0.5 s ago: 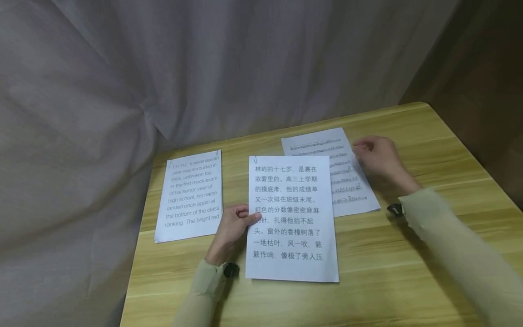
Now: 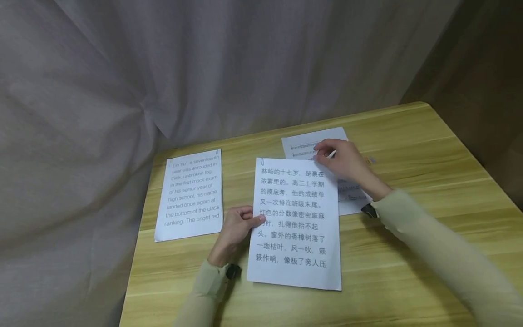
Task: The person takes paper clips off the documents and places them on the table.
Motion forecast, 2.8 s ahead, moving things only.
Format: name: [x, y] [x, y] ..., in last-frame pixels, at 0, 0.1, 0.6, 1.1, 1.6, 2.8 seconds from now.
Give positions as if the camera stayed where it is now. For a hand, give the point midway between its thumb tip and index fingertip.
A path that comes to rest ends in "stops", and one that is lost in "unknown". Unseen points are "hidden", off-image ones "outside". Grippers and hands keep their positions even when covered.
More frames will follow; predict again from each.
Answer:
Chinese text document: [294, 221] [294, 222] [296, 225] [297, 228] [298, 230] [298, 235]
right hand: [323, 153] [316, 154] [285, 159] [279, 165] [279, 166] [290, 160]

